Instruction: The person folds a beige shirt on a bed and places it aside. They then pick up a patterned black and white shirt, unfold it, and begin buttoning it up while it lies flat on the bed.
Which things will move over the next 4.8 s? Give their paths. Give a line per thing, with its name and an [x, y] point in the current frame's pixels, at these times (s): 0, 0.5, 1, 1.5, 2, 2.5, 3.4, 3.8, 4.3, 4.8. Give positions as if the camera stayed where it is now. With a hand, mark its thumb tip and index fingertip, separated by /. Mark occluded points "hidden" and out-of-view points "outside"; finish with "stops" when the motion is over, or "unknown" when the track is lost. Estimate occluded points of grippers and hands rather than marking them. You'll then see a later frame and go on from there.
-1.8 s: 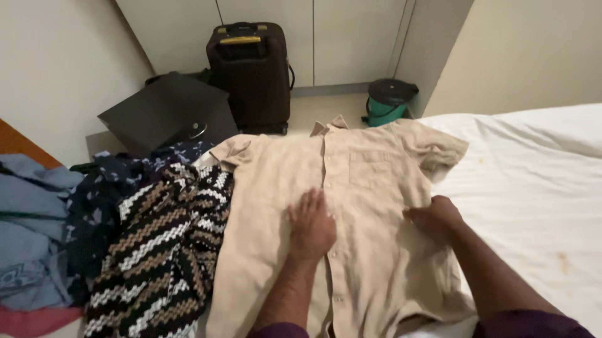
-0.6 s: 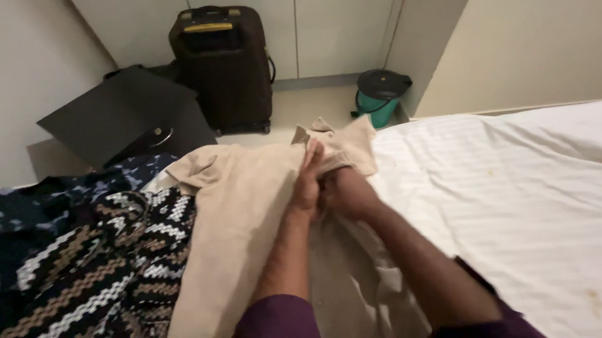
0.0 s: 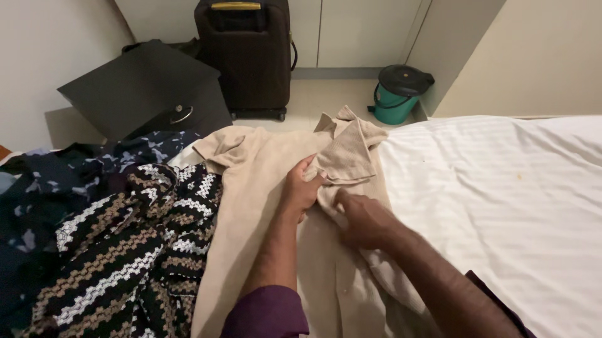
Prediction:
beige short-sleeved shirt: [301, 235] [303, 227] [291, 241] [274, 242] [281, 247] [285, 254] [296, 269] [298, 266] [300, 262] [295, 267]
left hand: [325, 174]/[319, 156] [269, 151]/[255, 138] [258, 186]/[239, 163] [243, 192]/[209, 152] [232, 213]/[208, 198] [233, 221]/[228, 221] [247, 267]/[257, 271] [265, 294]/[264, 295] [263, 313]/[240, 292] [252, 294]/[237, 285]
right hand: [340, 234]/[334, 207] [308, 319]/[289, 249] outside/[243, 306] outside [327, 257]/[348, 237] [327, 276]/[331, 272] [354, 324]/[352, 313] outside/[355, 334] [351, 303]/[363, 277] [368, 291]/[331, 272]

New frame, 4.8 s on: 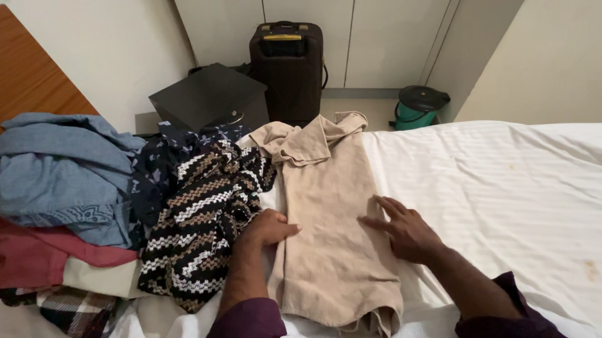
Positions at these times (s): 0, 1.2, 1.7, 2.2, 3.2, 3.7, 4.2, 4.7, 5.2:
beige short-sleeved shirt: [332, 214] [332, 211] [327, 206] [328, 189] [327, 186] [329, 181] [326, 186] [334, 197] [335, 202]
left hand: [300, 230]/[286, 229] [282, 252]/[307, 218] [284, 225]/[292, 232] [283, 222]/[302, 230] [295, 203]/[285, 211] [304, 196]/[299, 192] [303, 214]/[293, 210] [310, 225]/[309, 233] [311, 212]/[298, 210]
right hand: [388, 234]/[359, 218] [372, 255]/[362, 229] [369, 235]/[367, 223] [365, 205]/[372, 227] [370, 206]/[370, 206] [370, 204]/[372, 186] [366, 209]/[365, 209] [381, 224]/[387, 232] [380, 216]/[383, 223]

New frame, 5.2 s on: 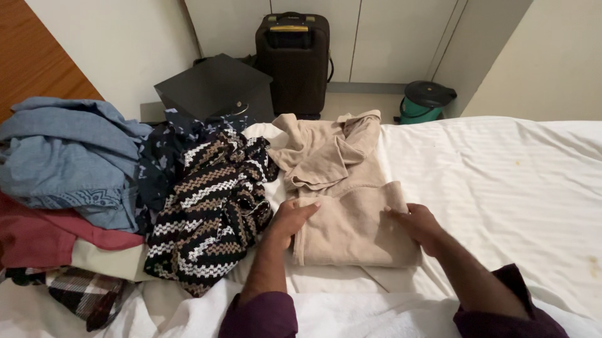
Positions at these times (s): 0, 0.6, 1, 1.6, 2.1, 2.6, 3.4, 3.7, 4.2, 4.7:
left hand: [319, 205]/[305, 202] [316, 208]/[309, 201] [313, 197]/[307, 176] [309, 187]/[312, 170] [283, 161]/[275, 164] [280, 148]/[278, 149] [333, 165]/[333, 139] [312, 140]/[301, 134] [299, 147]/[284, 132] [281, 157]/[268, 144]
right hand: [388, 211]/[391, 218] [392, 209]/[411, 194] [360, 221]/[365, 189] [353, 222]/[361, 194] [350, 218]/[362, 198] [349, 217]/[361, 197] [349, 214]/[360, 196] [351, 213]/[363, 195] [351, 215]/[364, 195] [350, 214]/[372, 188]

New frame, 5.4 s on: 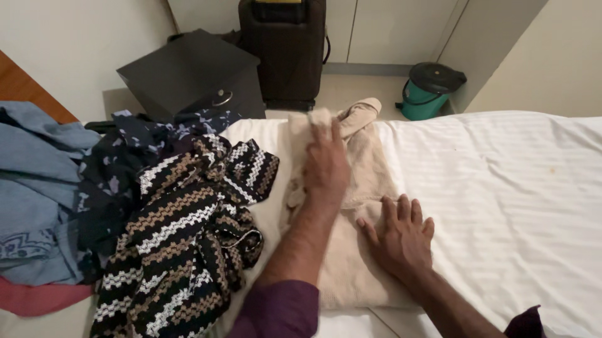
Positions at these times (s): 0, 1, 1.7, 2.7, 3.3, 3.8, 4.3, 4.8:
beige short-sleeved shirt: [350, 208] [345, 209] [345, 205] [357, 205] [357, 235] [347, 221] [348, 232] [346, 235]
left hand: [332, 153]/[327, 115] [275, 236]/[309, 206] [288, 236]/[317, 214] [305, 221]/[303, 213] [299, 221]/[293, 235] [293, 197]/[286, 216] [329, 199]/[306, 168] [341, 215]/[311, 188]
right hand: [360, 222]/[386, 197] [409, 233]/[379, 206] [403, 248]/[372, 223] [425, 214]/[413, 213] [405, 235]/[407, 233] [398, 198]/[396, 210] [366, 217]/[376, 184] [354, 231]/[368, 190]

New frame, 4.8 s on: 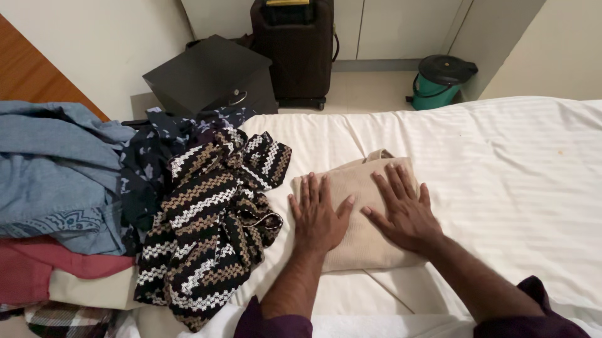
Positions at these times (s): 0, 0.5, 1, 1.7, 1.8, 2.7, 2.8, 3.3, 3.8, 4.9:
beige short-sleeved shirt: [357, 216] [357, 216] [360, 210] [369, 219] [372, 220] [581, 183] [588, 189] [578, 202] [580, 201] [556, 217]
black, white and brown zigzag shirt: [209, 223] [209, 223] [209, 223] [209, 223] [209, 223] [209, 223] [209, 223] [209, 223] [209, 223] [213, 212]
left hand: [352, 197]/[322, 174] [351, 196]/[321, 175] [330, 198]/[298, 181] [330, 206]/[330, 214] [331, 207]/[334, 214] [526, 178]/[513, 176] [531, 182]/[516, 179] [516, 186]/[504, 187] [494, 203]/[462, 190] [271, 211]/[267, 210]
right hand: [364, 211]/[377, 174] [364, 209]/[384, 170] [383, 215]/[403, 177] [408, 207]/[412, 220] [411, 206]/[416, 219] outside outside [512, 208]/[548, 173] [495, 199]/[550, 168] [370, 259]/[382, 211]

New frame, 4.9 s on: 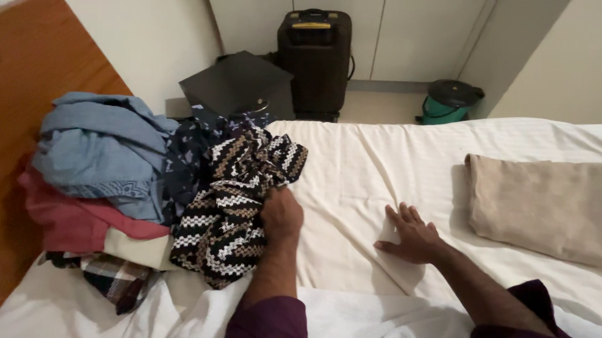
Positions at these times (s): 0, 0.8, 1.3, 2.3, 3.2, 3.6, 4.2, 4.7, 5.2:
black, white and brown zigzag shirt: [235, 202] [262, 206] [285, 204] [307, 197] [332, 190] [346, 199] [350, 198] [367, 203] [364, 205]
left hand: [290, 199]/[286, 198] [371, 216]/[361, 196] [347, 240]/[342, 196] [361, 213]/[359, 206] [328, 213]/[322, 208] [331, 185]/[333, 185] [339, 216]/[329, 223] [366, 219]/[378, 219] [337, 209]/[310, 207]
right hand: [376, 249]/[389, 208] [395, 218]/[389, 207] [479, 194]/[463, 187] [364, 242]/[356, 197] [418, 188]/[411, 195] [446, 176]/[435, 184] [456, 176]/[442, 186] [468, 165]/[445, 170] [445, 182]/[439, 179]

